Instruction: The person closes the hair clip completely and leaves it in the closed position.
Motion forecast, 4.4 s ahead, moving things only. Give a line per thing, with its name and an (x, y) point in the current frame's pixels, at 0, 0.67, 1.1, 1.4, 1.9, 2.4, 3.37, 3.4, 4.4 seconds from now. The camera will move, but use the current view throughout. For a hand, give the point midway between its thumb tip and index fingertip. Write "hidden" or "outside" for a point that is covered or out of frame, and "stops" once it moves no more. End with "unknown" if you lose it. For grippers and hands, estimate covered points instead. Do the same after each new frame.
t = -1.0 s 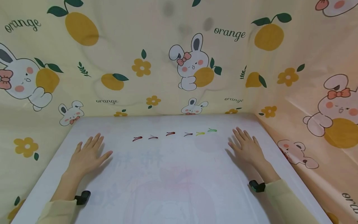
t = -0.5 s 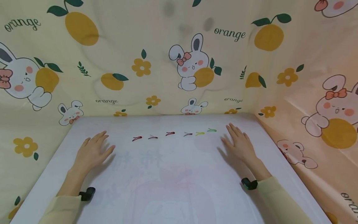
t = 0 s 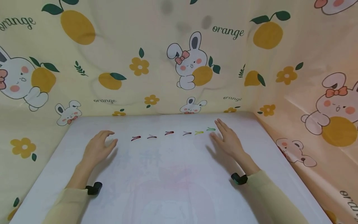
red snap hair clip: (136, 138) (136, 138) (136, 138) (136, 138) (136, 138) (136, 138) (142, 137) (142, 137) (155, 136)
left hand: (118, 137) (128, 134) (133, 135) (135, 137) (136, 140) (136, 140) (141, 138) (142, 138) (155, 137)
right hand: (217, 127) (202, 126) (191, 127) (182, 128) (169, 130) (158, 132) (150, 134) (150, 134) (161, 135)

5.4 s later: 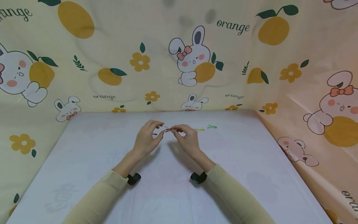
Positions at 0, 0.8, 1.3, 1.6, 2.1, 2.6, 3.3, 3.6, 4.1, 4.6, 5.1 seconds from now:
left hand: (167, 128) (171, 130) (171, 128) (172, 129) (173, 130) (172, 131) stops
right hand: (175, 129) (180, 130) (179, 131) (180, 132) (180, 131) (180, 131) (180, 132) stops

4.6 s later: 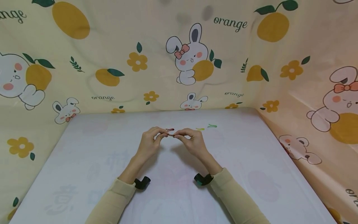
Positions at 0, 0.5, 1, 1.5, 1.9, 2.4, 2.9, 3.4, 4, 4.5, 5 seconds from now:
red snap hair clip: (171, 135) (171, 133) (171, 133) (172, 133) (171, 134) (171, 132) (167, 136) (160, 141) (151, 142) (144, 143) (139, 145)
left hand: (171, 134) (171, 133) (171, 132) (172, 134) (172, 134) (171, 133) (167, 137) (161, 141) (151, 143) (144, 144) (139, 146)
right hand: (179, 136) (179, 134) (179, 133) (179, 133) (178, 133) (177, 134) (173, 138) (166, 142) (158, 144) (151, 144) (146, 145)

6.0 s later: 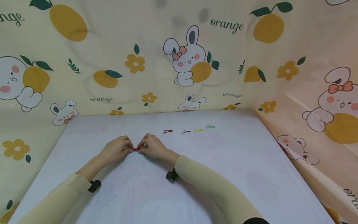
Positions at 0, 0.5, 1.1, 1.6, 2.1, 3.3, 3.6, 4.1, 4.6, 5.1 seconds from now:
left hand: (136, 150) (135, 151) (136, 151) (138, 144) (144, 137) (150, 136) (150, 137) (151, 137) (151, 137) (154, 132)
right hand: (142, 150) (142, 151) (142, 150) (144, 142) (152, 135) (157, 135) (157, 135) (157, 136) (158, 136) (160, 131)

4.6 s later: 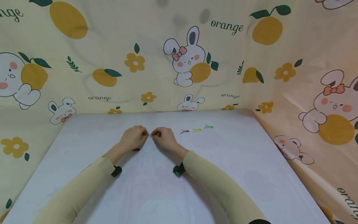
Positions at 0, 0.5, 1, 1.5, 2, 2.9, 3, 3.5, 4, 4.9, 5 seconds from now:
red snap hair clip: (150, 135) (152, 130) (157, 127) (164, 128) (169, 130) (172, 133) (172, 132) (170, 133) (167, 134) (164, 139) (163, 139)
left hand: (150, 136) (152, 132) (157, 128) (164, 128) (169, 131) (171, 132) (171, 132) (169, 133) (167, 134) (163, 138) (163, 138)
right hand: (156, 135) (159, 131) (164, 127) (172, 128) (176, 131) (179, 133) (179, 133) (178, 133) (175, 135) (171, 140) (170, 140)

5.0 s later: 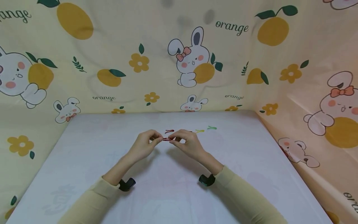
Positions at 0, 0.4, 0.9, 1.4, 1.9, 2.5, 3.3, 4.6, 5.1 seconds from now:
red snap hair clip: (166, 139) (163, 140) (158, 144) (156, 146) (153, 149) stops
left hand: (166, 139) (163, 142) (159, 145) (156, 148) (154, 151) (153, 150) (153, 150) (156, 136) (160, 131)
right hand: (173, 140) (169, 141) (165, 145) (162, 147) (159, 150) (158, 150) (159, 149) (165, 134) (175, 125)

